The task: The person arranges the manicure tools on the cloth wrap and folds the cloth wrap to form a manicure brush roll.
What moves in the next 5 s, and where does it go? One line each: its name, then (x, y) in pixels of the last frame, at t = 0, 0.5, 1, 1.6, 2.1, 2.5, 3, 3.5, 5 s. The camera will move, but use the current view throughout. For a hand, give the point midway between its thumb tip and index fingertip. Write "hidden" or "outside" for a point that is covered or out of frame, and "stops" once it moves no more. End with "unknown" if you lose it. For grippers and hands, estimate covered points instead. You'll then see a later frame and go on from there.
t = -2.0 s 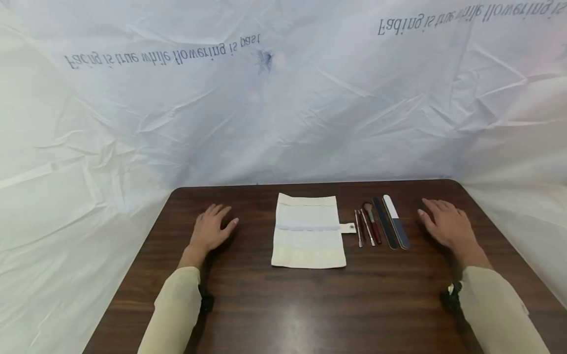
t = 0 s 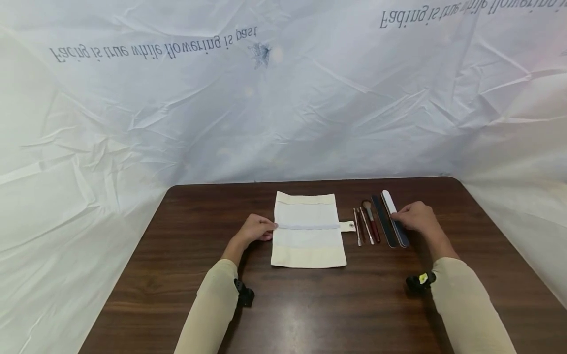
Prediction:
white and grey nail buffer: (394, 218) (393, 211) (383, 203) (363, 195) (343, 188) (327, 187) (314, 189) (303, 193) (288, 206)
right hand: (401, 220) (398, 210) (386, 199) (364, 191) (346, 184) (330, 183) (318, 186) (306, 191) (291, 202)

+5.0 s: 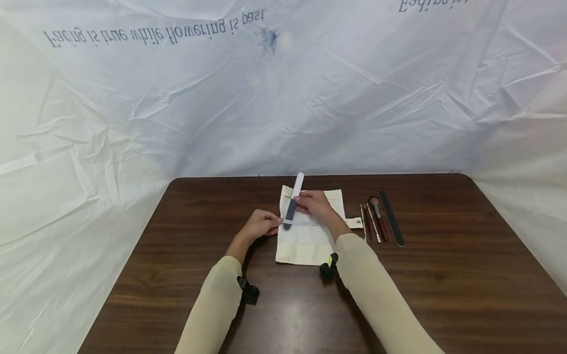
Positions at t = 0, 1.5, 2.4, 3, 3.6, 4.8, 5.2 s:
white and grey nail buffer: (293, 202) (290, 212) (289, 223) stops
left hand: (284, 224) (284, 224) (284, 224) (284, 224) (284, 224) (289, 217) (301, 223)
right hand: (297, 198) (294, 196) (291, 211) (292, 214) (294, 213) (380, 190) (394, 194)

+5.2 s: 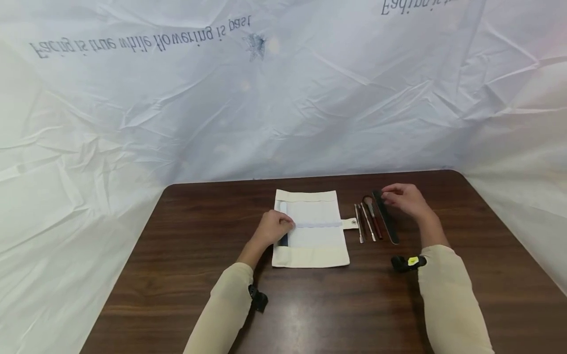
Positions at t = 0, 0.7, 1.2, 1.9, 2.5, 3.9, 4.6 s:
black nail file: (385, 216) (386, 216) (385, 216) (363, 192) (316, 193) (297, 205) (296, 209)
right hand: (387, 193) (388, 215) (387, 212) (366, 185) (321, 187) (299, 200) (299, 204)

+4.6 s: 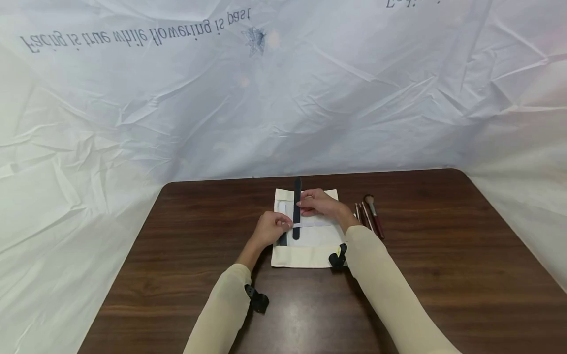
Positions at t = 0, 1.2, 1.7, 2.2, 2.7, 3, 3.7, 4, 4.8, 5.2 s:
black nail file: (297, 208) (296, 213) (297, 224) stops
left hand: (294, 226) (293, 225) (293, 225) (293, 226) (293, 226) (293, 226) (293, 226) (294, 226) (311, 225) (308, 225)
right hand: (299, 203) (299, 198) (299, 213) (301, 216) (300, 217) (300, 217) (361, 190) (378, 201) (377, 209) (374, 203)

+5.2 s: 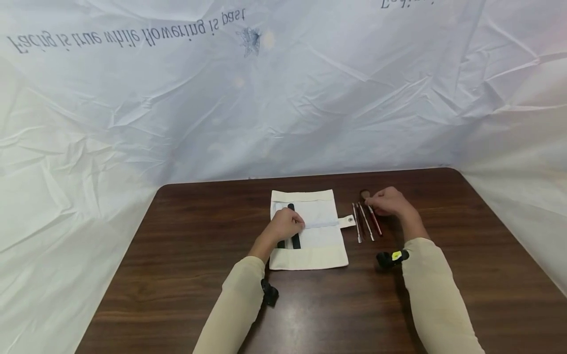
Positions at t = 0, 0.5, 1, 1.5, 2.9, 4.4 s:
red-handled dusting brush: (371, 210) (359, 196) (335, 203) (313, 200) (308, 222) (311, 226)
right hand: (371, 203) (358, 186) (333, 188) (315, 186) (308, 214) (371, 208)

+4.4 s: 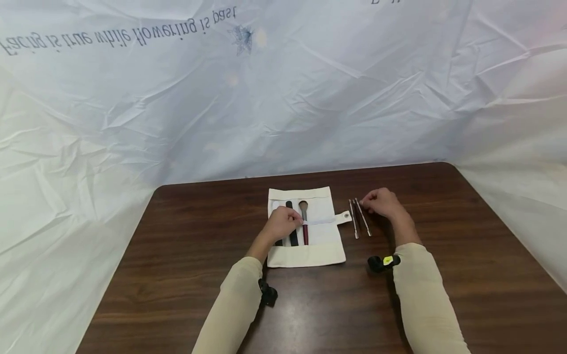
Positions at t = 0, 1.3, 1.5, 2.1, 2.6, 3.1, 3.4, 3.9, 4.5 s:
silver cuticle pusher: (363, 216) (366, 215) (363, 206) (337, 192) (316, 196) (314, 203) (316, 215) (317, 222) (317, 222)
left hand: (305, 222) (317, 223) stops
right hand: (365, 204) (368, 206) (364, 198) (337, 177) (317, 181) (314, 191) (316, 202) (319, 213) (332, 198)

